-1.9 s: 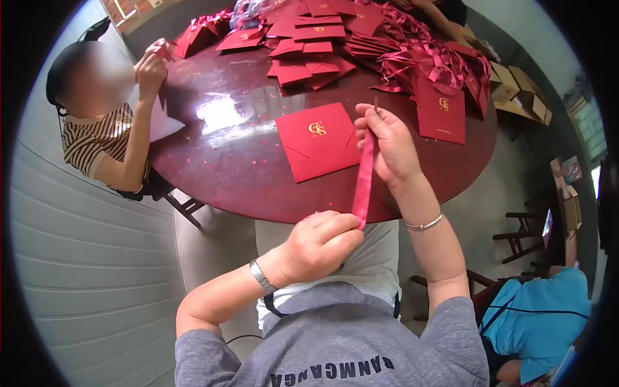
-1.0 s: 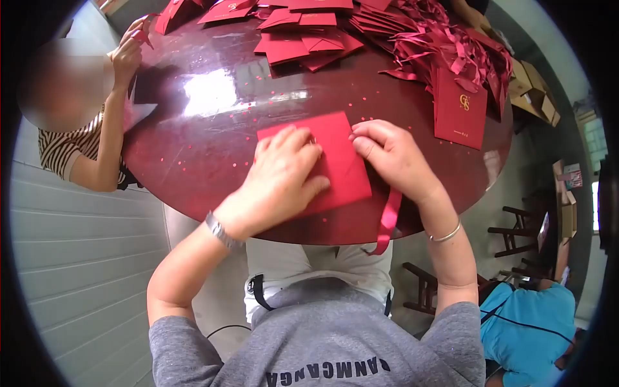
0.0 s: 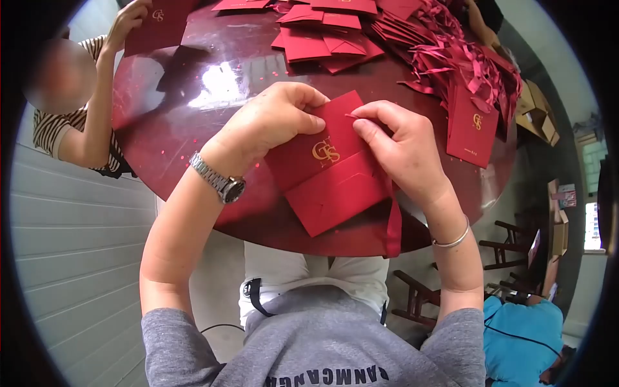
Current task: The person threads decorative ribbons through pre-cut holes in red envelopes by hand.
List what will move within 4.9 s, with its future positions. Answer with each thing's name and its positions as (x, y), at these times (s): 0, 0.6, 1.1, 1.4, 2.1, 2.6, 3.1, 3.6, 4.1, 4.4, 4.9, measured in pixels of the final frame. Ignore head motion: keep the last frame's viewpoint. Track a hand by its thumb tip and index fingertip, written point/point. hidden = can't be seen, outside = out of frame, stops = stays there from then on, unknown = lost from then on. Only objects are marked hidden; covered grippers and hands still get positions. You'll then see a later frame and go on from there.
red paper gift bag with gold logo: (329, 166) (319, 151) (317, 171) (320, 176) (321, 189) (329, 181) (339, 162) (330, 149) (310, 131) (313, 131) (331, 144)
pink satin ribbon: (394, 208) (371, 185) (369, 209) (371, 220) (368, 193) (374, 192) (375, 170) (371, 108) (360, 80) (376, 81) (355, 93)
left hand: (320, 126)/(326, 113) (315, 120)/(324, 111) (312, 124)/(322, 111) (319, 130)/(322, 122) (323, 131)/(327, 129) (290, 102)/(294, 101) (313, 114)/(310, 104) (290, 110)/(286, 106) (271, 98)/(271, 96) (274, 98)/(279, 93) (301, 117)/(304, 107)
right hand: (362, 124)/(360, 118) (339, 111)/(338, 107) (336, 126)/(336, 123) (336, 120)/(339, 115) (334, 142)/(334, 122) (342, 139)/(345, 120) (357, 123)/(360, 107) (381, 112)/(375, 90) (457, 116)/(440, 88) (460, 102)/(447, 89) (339, 119)/(337, 119)

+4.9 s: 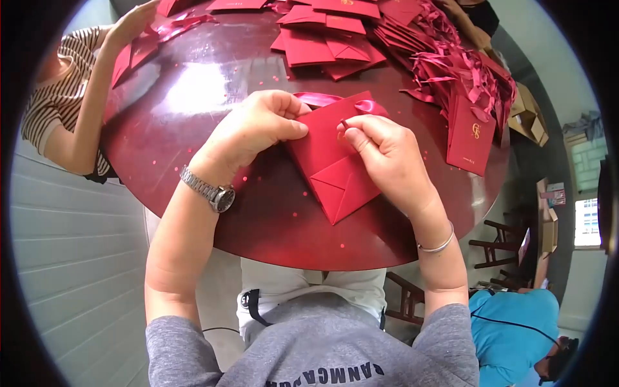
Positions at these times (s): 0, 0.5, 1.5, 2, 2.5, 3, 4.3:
red paper gift bag with gold logo: (339, 158) (330, 175) (334, 172) (329, 180) (351, 175) (385, 140) (316, 177)
pink satin ribbon: (366, 105) (368, 119) (360, 119) (357, 124) (381, 115) (386, 114) (319, 132)
left hand: (308, 129)/(310, 117) (301, 139)/(305, 137) (311, 147)/(322, 143) (309, 150)/(320, 140) (318, 135)/(328, 132) (317, 145)/(324, 146) (305, 117)/(307, 117)
right hand: (350, 132)/(346, 131) (337, 146)/(336, 137) (341, 145)/(338, 140) (343, 157)/(335, 152) (341, 145)/(340, 127) (344, 154)/(346, 141) (315, 96)/(325, 100)

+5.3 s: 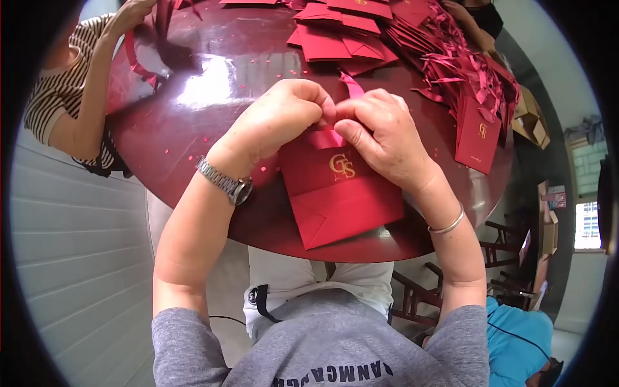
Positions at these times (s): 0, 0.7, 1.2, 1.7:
red paper gift bag with gold logo: (340, 184) (336, 195) (330, 189) (344, 196)
pink satin ribbon: (327, 139) (327, 156) (348, 148) (337, 143)
left hand: (313, 118)/(331, 116) (324, 123)/(328, 119) (315, 93)/(321, 90) (316, 88)/(315, 81)
right hand: (342, 125)/(344, 118) (339, 152)/(344, 135) (333, 173)/(351, 140) (352, 142)/(356, 140)

